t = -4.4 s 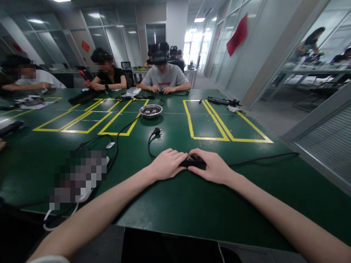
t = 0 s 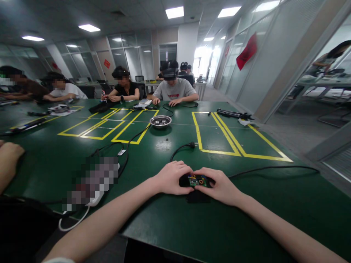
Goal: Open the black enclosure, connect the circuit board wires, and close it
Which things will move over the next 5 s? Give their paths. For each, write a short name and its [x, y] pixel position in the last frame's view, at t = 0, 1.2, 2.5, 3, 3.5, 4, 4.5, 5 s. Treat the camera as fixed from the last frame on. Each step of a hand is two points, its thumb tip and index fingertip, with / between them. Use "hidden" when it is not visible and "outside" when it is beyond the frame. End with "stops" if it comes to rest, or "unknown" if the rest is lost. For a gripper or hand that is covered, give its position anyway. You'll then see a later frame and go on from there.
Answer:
black enclosure base: [197, 197] [197, 197] [197, 197] [197, 197] [190, 185] [190, 177] stops
circuit board with black power cord: [197, 180] [190, 176] [187, 172] [188, 181] [188, 183] [189, 175] stops
left hand: [193, 191]/[192, 179] [184, 183]/[193, 170] [176, 173]/[174, 172] [178, 180]/[172, 177] [177, 186]/[174, 182] [178, 175]/[176, 175] [177, 166]/[174, 170] [179, 163]/[178, 162]
right hand: [196, 186]/[191, 178] [196, 176]/[195, 178] [198, 171]/[204, 177] [199, 179]/[205, 188] [200, 184]/[202, 188] [201, 176]/[201, 180] [201, 176]/[198, 176] [200, 168]/[195, 166]

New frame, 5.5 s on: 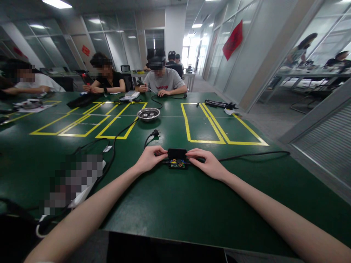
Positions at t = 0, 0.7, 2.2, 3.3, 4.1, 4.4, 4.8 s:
black enclosure base: [177, 167] [177, 167] [178, 165] [177, 165] [185, 166] [184, 167] [184, 169]
black enclosure lid: [177, 153] [178, 159] [178, 161] [177, 161] [185, 163] [184, 164] [184, 166]
left hand: [168, 156]/[167, 156] [167, 159]/[166, 160] [173, 169]/[170, 161] [176, 170]/[174, 162] [178, 167]/[187, 158] [181, 170]/[182, 160] [182, 173]/[179, 164]
right hand: [189, 159]/[184, 158] [189, 162]/[189, 165] [186, 167]/[180, 159] [186, 166]/[177, 160] [187, 155]/[190, 159] [184, 170]/[184, 162] [185, 172]/[184, 165]

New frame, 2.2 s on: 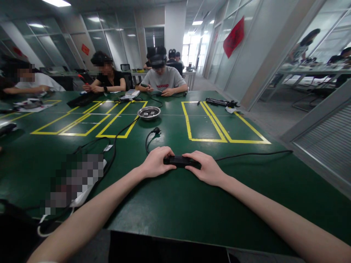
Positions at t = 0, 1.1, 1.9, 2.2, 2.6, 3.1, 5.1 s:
black enclosure base: [180, 164] [179, 164] [186, 165] [185, 166] [185, 168] [187, 169] [241, 140]
black enclosure lid: [180, 160] [179, 160] [187, 161] [185, 163] [185, 165] [187, 166] hidden
left hand: [175, 168]/[172, 160] [177, 168]/[175, 161] [179, 166]/[188, 157] [182, 169]/[184, 158] [184, 172]/[181, 163] [188, 175]/[187, 161] [180, 171]/[184, 168]
right hand: [187, 166]/[181, 158] [187, 165]/[179, 158] [189, 154]/[191, 157] [186, 168]/[186, 161] [187, 171]/[186, 164] [192, 173]/[195, 167] [243, 134]/[252, 130]

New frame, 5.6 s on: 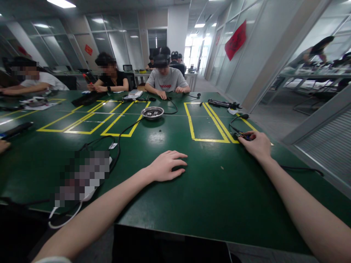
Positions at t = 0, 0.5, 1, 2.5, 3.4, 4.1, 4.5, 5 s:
black enclosure base: [241, 138] [237, 139] [209, 147] [183, 174] stops
circuit board with black power cord: [244, 136] [242, 137] [216, 144] [186, 172] [182, 165] [181, 161] [183, 159] [183, 168]
left hand: [184, 171]/[186, 168] [184, 171]/[186, 169] [184, 170]/[187, 167] [185, 184]/[188, 163] [184, 173]/[184, 162] [181, 171]/[181, 157] [181, 163]/[179, 154] [175, 168]/[173, 165]
right hand: [240, 137]/[243, 135] [237, 138]/[241, 135] [212, 147]/[211, 143] [194, 175]/[196, 169] [191, 165]/[193, 167] [191, 162]/[193, 162] [191, 160]/[194, 162] [194, 167]/[194, 168]

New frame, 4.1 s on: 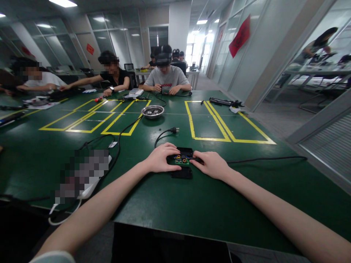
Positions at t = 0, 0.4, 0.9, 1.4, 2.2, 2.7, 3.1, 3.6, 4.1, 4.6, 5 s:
black enclosure base: [182, 174] [182, 174] [182, 174] [183, 172] [183, 166] [182, 161] stops
circuit board with black power cord: [182, 160] [183, 158] [183, 167] [183, 168] [183, 163] [182, 158] stops
left hand: [181, 170]/[181, 156] [181, 162]/[179, 153] [175, 166]/[173, 164] [174, 170]/[173, 168] [174, 163]/[175, 164] [173, 157]/[174, 159] [173, 160]/[174, 161] [173, 151]/[175, 149] [173, 151]/[173, 150] [173, 153]/[172, 152] [170, 156]/[171, 155]
right hand: [191, 161]/[194, 161] [191, 158]/[195, 160] [194, 166]/[194, 167] [193, 169]/[194, 171] [194, 163]/[195, 166] [193, 160]/[190, 162] [194, 161]/[191, 162] [193, 152]/[190, 154] [192, 153]/[192, 154] [193, 155]/[193, 155] [194, 160]/[195, 160]

